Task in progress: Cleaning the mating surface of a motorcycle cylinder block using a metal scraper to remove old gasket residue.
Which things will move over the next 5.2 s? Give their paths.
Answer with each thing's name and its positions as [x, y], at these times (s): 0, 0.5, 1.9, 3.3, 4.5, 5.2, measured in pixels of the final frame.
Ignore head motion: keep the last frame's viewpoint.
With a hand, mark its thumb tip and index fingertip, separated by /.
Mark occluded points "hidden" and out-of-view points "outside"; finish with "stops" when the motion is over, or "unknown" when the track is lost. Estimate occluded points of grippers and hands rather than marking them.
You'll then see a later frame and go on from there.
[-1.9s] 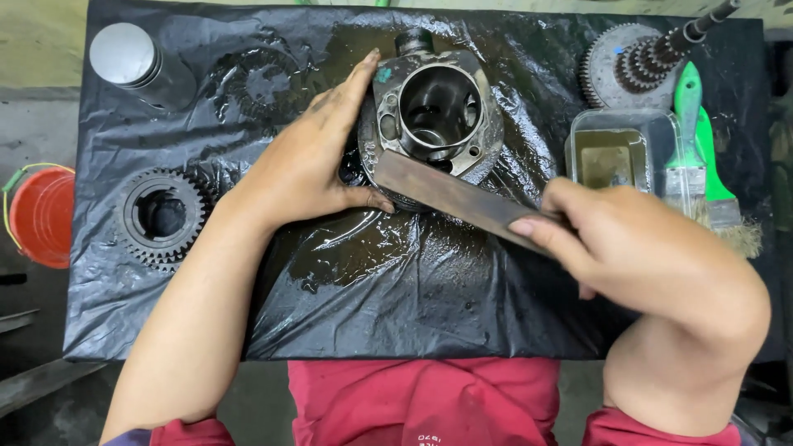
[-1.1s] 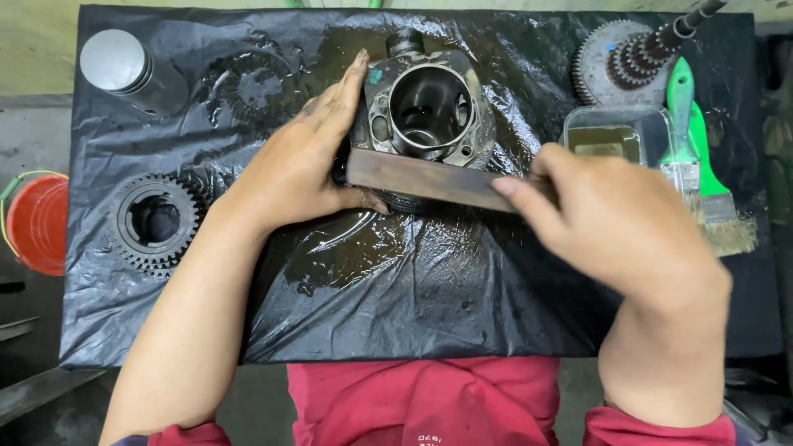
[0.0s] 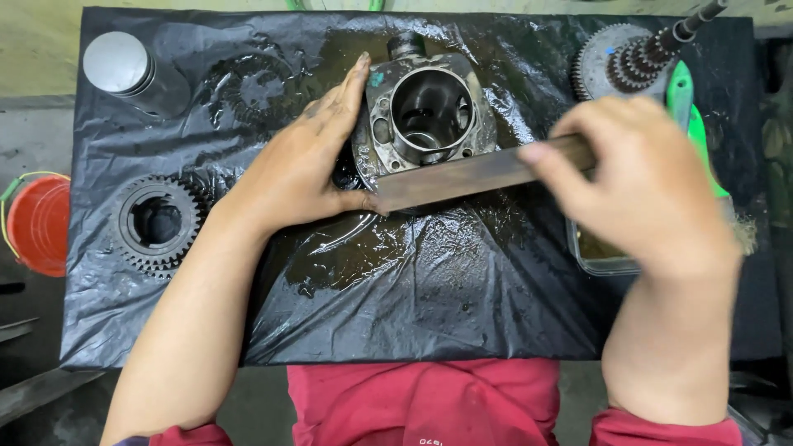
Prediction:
wooden-handled wire brush: [488, 172] [507, 161] [493, 163] [477, 169] [451, 197] [534, 150]
right hand: [527, 156]/[563, 154] [534, 133]/[578, 122] [514, 132]/[554, 123] [505, 141]/[553, 150] [473, 198]/[526, 247] [554, 135]/[590, 109]

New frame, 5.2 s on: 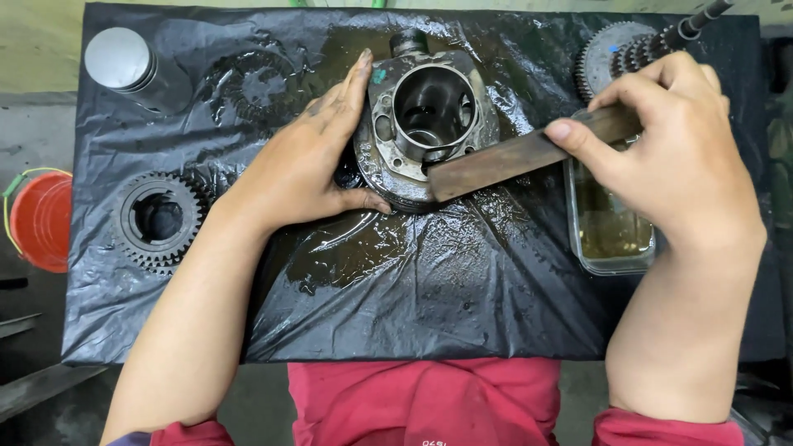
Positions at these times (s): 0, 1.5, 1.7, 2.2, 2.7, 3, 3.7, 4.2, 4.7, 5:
wooden-handled wire brush: [538, 150] [498, 171] [527, 158] [561, 142] [554, 142] [553, 149] [504, 176] [519, 165] [537, 152] [523, 168]
right hand: [558, 135]/[595, 110] [509, 154]/[546, 134] [539, 146]/[571, 120] [577, 139]/[613, 101] [569, 142]/[600, 98] [563, 152]/[591, 105] [520, 174]/[547, 128] [533, 159]/[557, 118] [548, 148]/[578, 102] [535, 171]/[565, 124]

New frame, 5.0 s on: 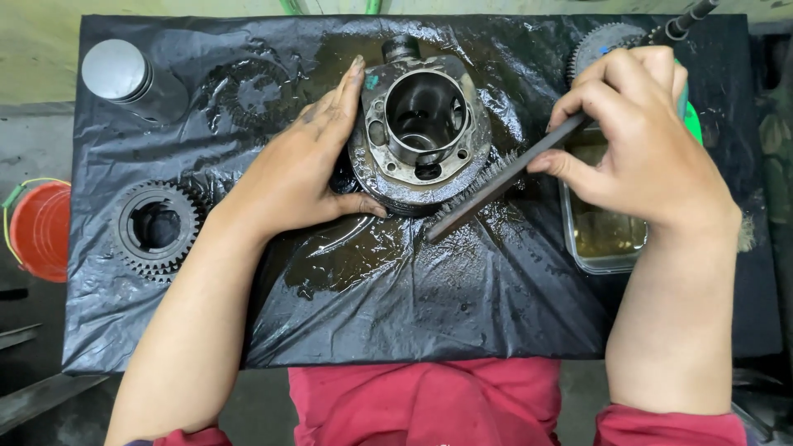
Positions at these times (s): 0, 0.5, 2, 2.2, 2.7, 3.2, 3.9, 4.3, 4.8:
wooden-handled wire brush: [515, 170] [496, 161] [531, 148] [535, 132] [551, 116] [522, 125] [553, 113] [537, 124] [565, 107]
right hand: [527, 172]/[556, 125] [509, 150]/[555, 119] [556, 146]/[614, 77] [571, 108]/[691, 12] [586, 80]/[672, 16] [559, 89]/[616, 35] [587, 85]/[657, 19] [569, 93]/[634, 28] [602, 67]/[683, 13]

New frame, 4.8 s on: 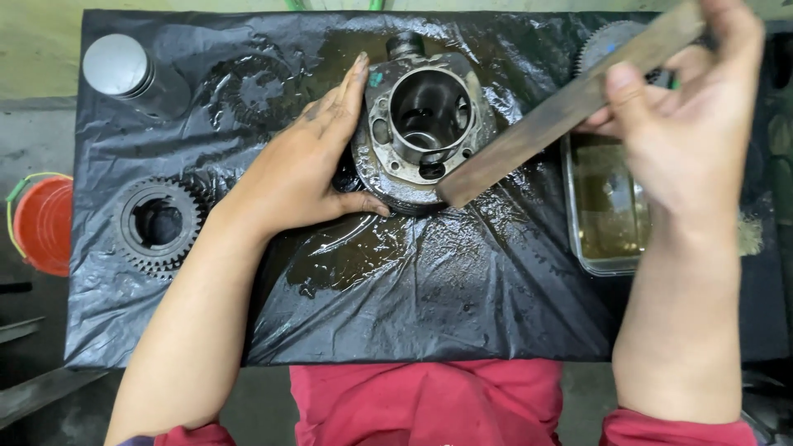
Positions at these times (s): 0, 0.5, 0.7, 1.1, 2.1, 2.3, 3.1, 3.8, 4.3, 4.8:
wooden-handled wire brush: [572, 105] [568, 105] [507, 135] [517, 127] [473, 175] [481, 165] [492, 159] [441, 185] [445, 185] [455, 181]
left hand: [387, 218]/[361, 69] [388, 220]/[360, 66] [385, 220]/[361, 68] [386, 219]/[360, 70] [331, 193]/[361, 67] [356, 209]/[362, 66] [373, 217]/[362, 68] [337, 193]/[362, 69] [352, 192]/[360, 68] [364, 209]/[360, 68]
right hand: [611, 65]/[696, 10] [611, 68]/[685, 14] [548, 103]/[618, 36] [552, 91]/[621, 26] [521, 156]/[543, 146] [530, 144]/[558, 128] [527, 132]/[587, 114] [481, 170]/[553, 192] [481, 162]/[545, 167] [481, 158]/[534, 139]

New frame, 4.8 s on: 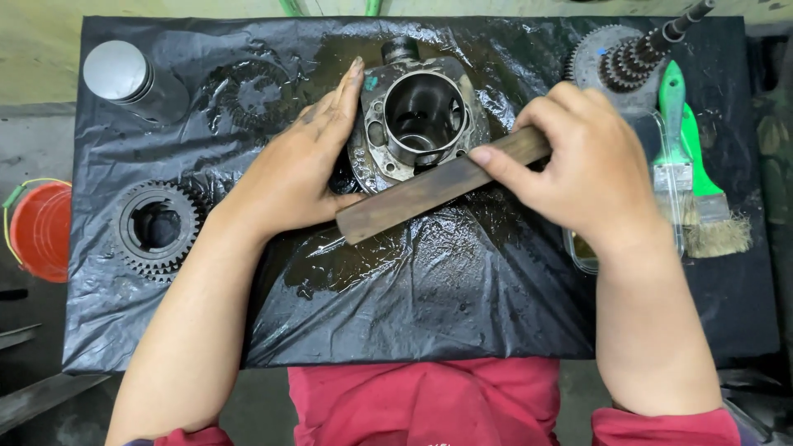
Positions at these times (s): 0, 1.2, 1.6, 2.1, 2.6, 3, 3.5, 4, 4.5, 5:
wooden-handled wire brush: [451, 181] [495, 157] [522, 147] [501, 169] [495, 174] [491, 177] [488, 181] [497, 174] [483, 185] [501, 174]
left hand: [363, 210]/[357, 71] [384, 222]/[358, 74] stops
right hand: [476, 157]/[528, 139] [529, 121]/[570, 103] [557, 111]/[593, 95] [528, 150]/[557, 108] [524, 155]/[539, 118] [519, 158]/[539, 113] [516, 163]/[537, 115] [524, 160]/[546, 117] [508, 168]/[532, 130] [525, 163]/[553, 120]

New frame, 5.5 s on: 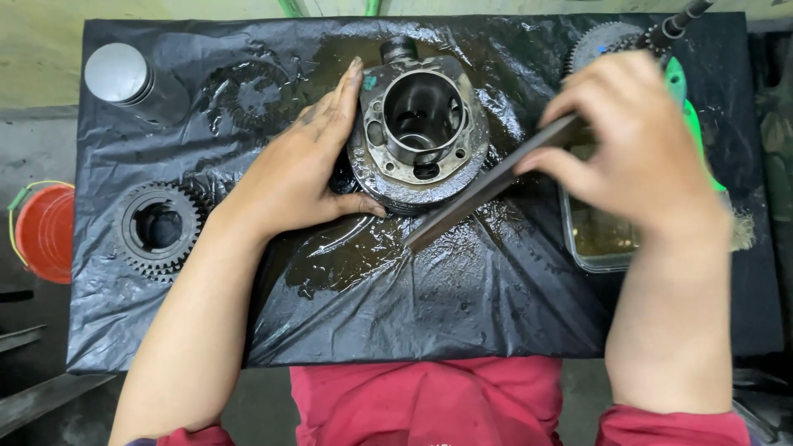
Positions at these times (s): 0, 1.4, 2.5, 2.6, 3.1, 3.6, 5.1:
wooden-handled wire brush: [498, 177] [507, 150] [446, 186] [464, 173] [478, 166] [499, 156] [533, 141]
left hand: [382, 220]/[357, 74] [383, 218]/[356, 74] [362, 210]/[357, 74] [360, 214]/[358, 73] [372, 219]/[357, 74] [384, 222]/[357, 74] [382, 220]/[357, 74]
right hand: [515, 167]/[551, 120] [532, 117]/[578, 102] [471, 157]/[523, 146] [492, 142]/[545, 131] [506, 131]/[558, 120] [526, 121]/[575, 104] [559, 117]/[613, 99]

